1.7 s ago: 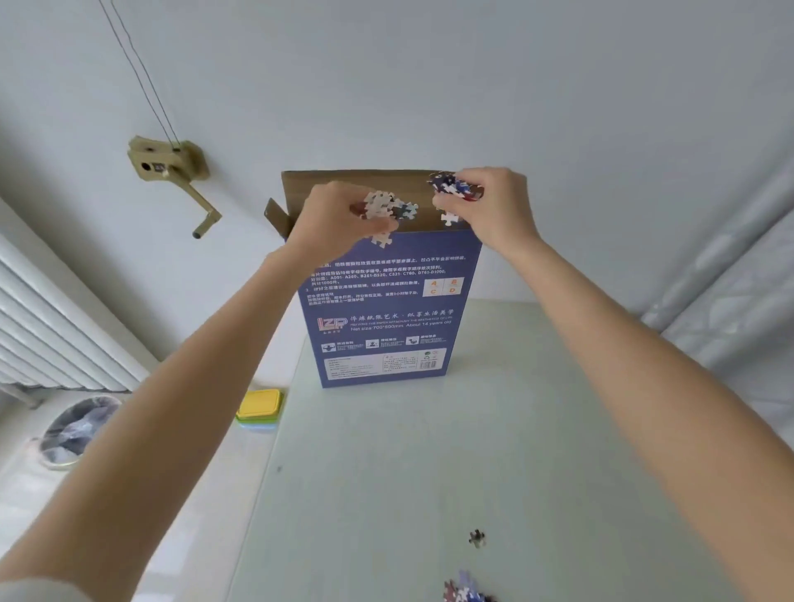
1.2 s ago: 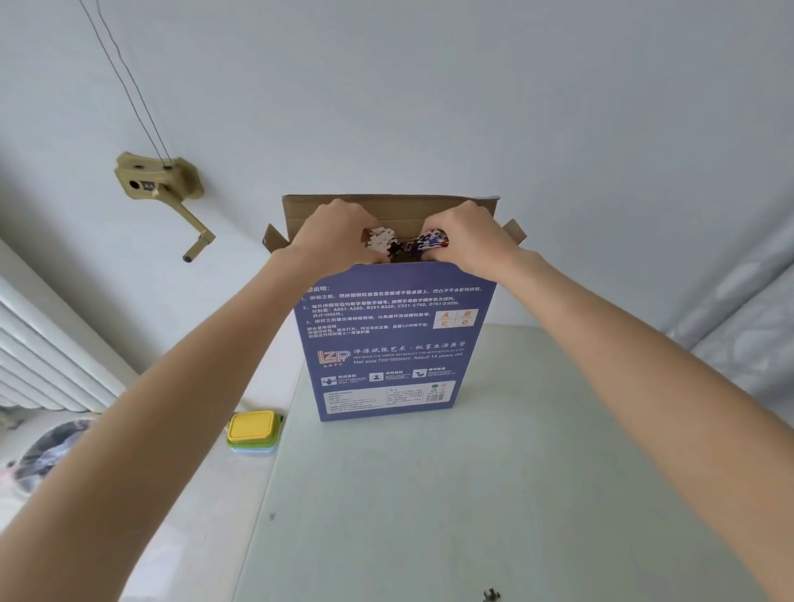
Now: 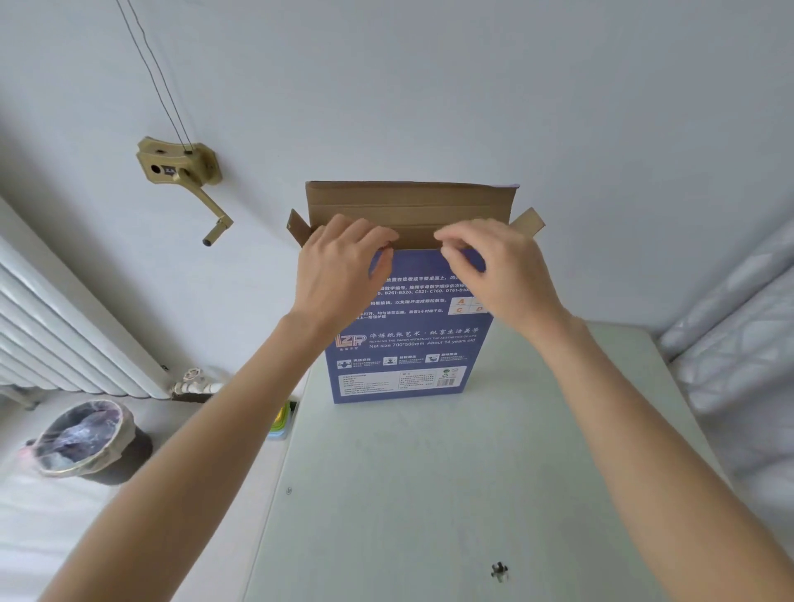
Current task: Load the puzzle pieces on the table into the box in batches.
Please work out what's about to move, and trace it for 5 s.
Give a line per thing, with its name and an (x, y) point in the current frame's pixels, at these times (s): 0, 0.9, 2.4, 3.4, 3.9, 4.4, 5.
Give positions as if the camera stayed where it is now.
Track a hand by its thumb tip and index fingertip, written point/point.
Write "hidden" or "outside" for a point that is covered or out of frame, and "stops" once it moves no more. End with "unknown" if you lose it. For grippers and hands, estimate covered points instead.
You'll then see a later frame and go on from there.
handful of puzzle pieces: hidden hidden hidden outside (436, 583) (420, 277) (402, 224)
handful of puzzle pieces: hidden hidden hidden outside outside (482, 226) (450, 230)
left hand: (384, 243)/(389, 238) outside/(510, 574) outside outside (453, 597)/(451, 588) (435, 282)/(437, 276) (404, 232)/(406, 223)
right hand: (452, 241)/(442, 236) outside outside outside outside/(502, 585) (469, 232)/(472, 213) (442, 239)/(440, 234)

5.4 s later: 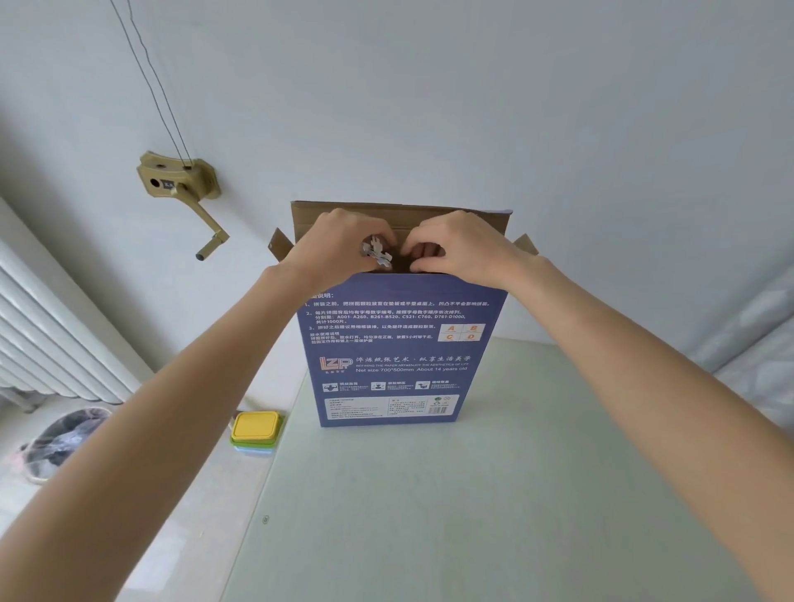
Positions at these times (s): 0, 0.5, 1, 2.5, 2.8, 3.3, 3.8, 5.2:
left hand: (380, 261)/(391, 246) (382, 262)/(386, 240) (376, 249)/(377, 253) outside outside outside outside outside
right hand: (413, 267)/(406, 258) (413, 259)/(406, 259) (405, 271)/(399, 265) outside outside outside outside outside

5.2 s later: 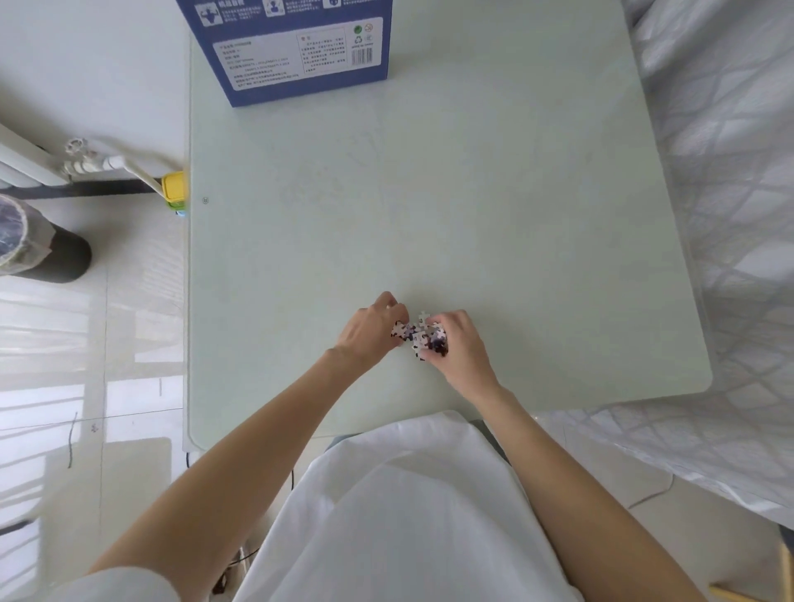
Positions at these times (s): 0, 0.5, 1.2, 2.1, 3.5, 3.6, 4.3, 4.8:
small handful of puzzle pieces: (402, 331) (402, 331) (364, 283) outside hidden hidden hidden hidden
small handful of puzzle pieces: (431, 336) (420, 339) (439, 286) outside hidden hidden hidden hidden
left hand: (399, 336)/(404, 316) (402, 333)/(406, 323) (374, 291)/(380, 279) outside (334, 204)/(331, 179) (348, 256)/(346, 230) (385, 331)/(384, 321) (381, 328)/(377, 315)
right hand: (423, 351)/(428, 325) (420, 350)/(423, 325) (423, 292)/(426, 293) outside (410, 185)/(397, 175) (429, 244)/(417, 228) (428, 336)/(429, 320) (421, 344)/(432, 332)

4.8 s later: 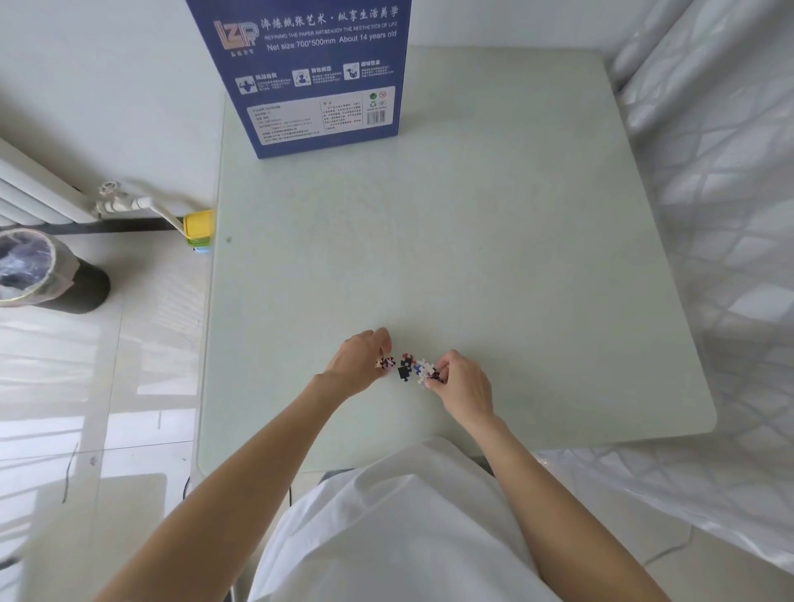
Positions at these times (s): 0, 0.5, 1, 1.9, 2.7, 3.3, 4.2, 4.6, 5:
few puzzle pieces: (386, 362) (403, 367) (409, 372) (397, 382) (380, 352) (384, 355) (386, 356) (382, 359) (412, 391)
few puzzle pieces: (424, 371) (429, 374) (426, 376) (422, 384) (446, 346) (437, 377) (426, 382) stops
left hand: (388, 362)/(385, 348) (405, 374)/(406, 364) (413, 375)/(411, 350) (401, 385)/(397, 376) (386, 360)/(381, 343) (381, 358)/(384, 343) (383, 357)/(384, 342) (383, 361)/(383, 353) (423, 396)/(420, 377)
right hand: (427, 378)/(438, 367) (423, 380)/(438, 358) (418, 379)/(423, 363) (420, 385)/(422, 371) (437, 349)/(438, 347) (433, 385)/(434, 372) (425, 384)/(423, 376) (433, 393)/(427, 387) (430, 387)/(427, 377)

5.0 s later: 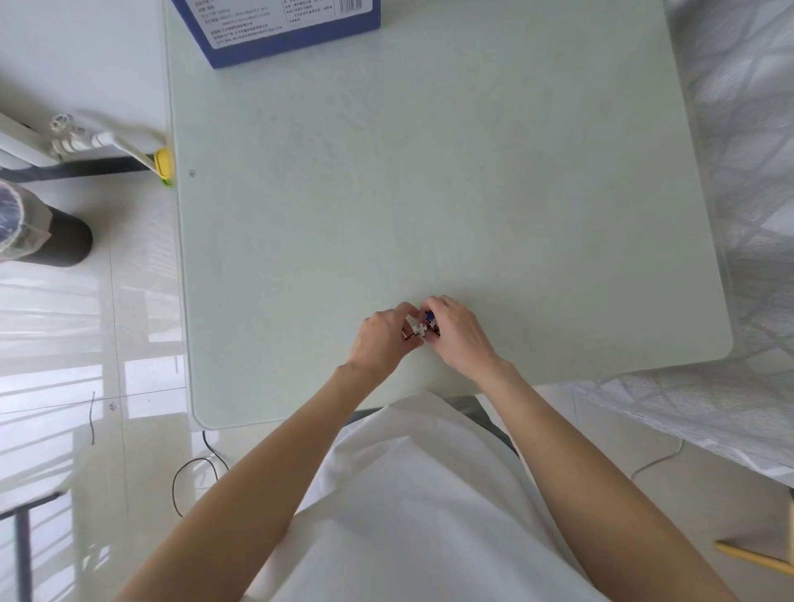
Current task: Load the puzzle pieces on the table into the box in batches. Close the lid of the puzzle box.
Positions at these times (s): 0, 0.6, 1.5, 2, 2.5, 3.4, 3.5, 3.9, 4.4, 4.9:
blue jigsaw puzzle box: (280, 22) (280, 22) (280, 22) (280, 22) (280, 22) (280, 22) (280, 22) (280, 22) (280, 22) outside
few puzzle pieces: (408, 331) (420, 328) (425, 330) (424, 330) (366, 228) outside outside hidden hidden hidden
few puzzle pieces: (429, 323) (460, 325) (450, 330) (474, 329) (478, 210) outside outside hidden hidden hidden
left hand: (420, 336)/(417, 317) (422, 327)/(419, 319) (421, 327)/(420, 318) (426, 329)/(422, 321) (388, 232)/(382, 231) outside outside outside outside outside
right hand: (428, 327)/(425, 317) (450, 330)/(452, 316) (440, 333)/(445, 324) (464, 328)/(466, 330) (462, 218)/(460, 212) outside outside outside outside outside

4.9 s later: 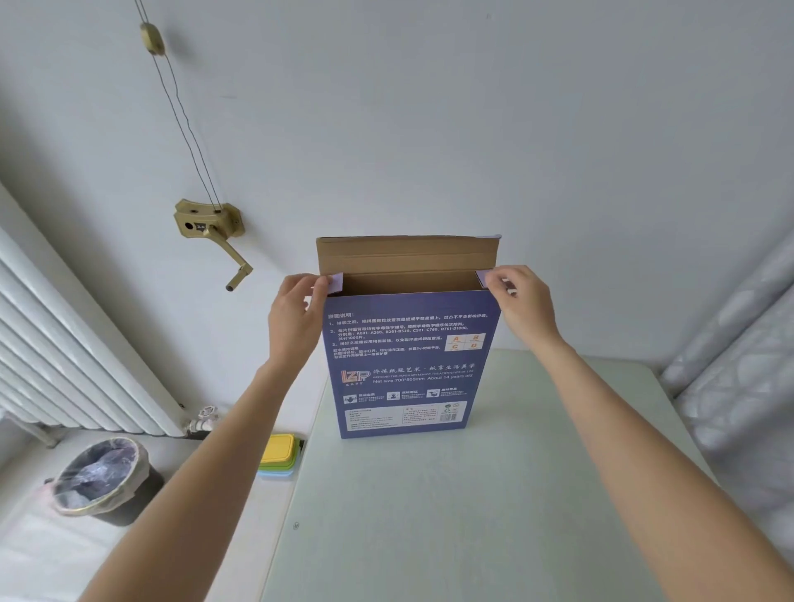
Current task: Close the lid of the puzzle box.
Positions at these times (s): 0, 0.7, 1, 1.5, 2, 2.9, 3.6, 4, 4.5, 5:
blue jigsaw puzzle box: (406, 350) (407, 354) (405, 355) (407, 353) (408, 354) (406, 354) (405, 354) (408, 361) (411, 361) (475, 355)
left hand: (323, 278)/(331, 283) (336, 282)/(327, 254) (336, 283)/(336, 272) (339, 291)/(340, 283) (337, 287)/(353, 274) (407, 301)/(423, 275) (404, 302)/(422, 288) (396, 312)/(398, 291) (346, 315)/(334, 306) (410, 367)/(392, 336)
right hand: (489, 279)/(484, 281) (489, 267)/(476, 255) (484, 279)/(480, 272) (485, 286)/(482, 278) (492, 282)/(490, 281) (503, 288)/(493, 281) (475, 310)/(465, 279) (490, 281)/(486, 275) (495, 310)/(500, 301) (563, 386)/(572, 361)

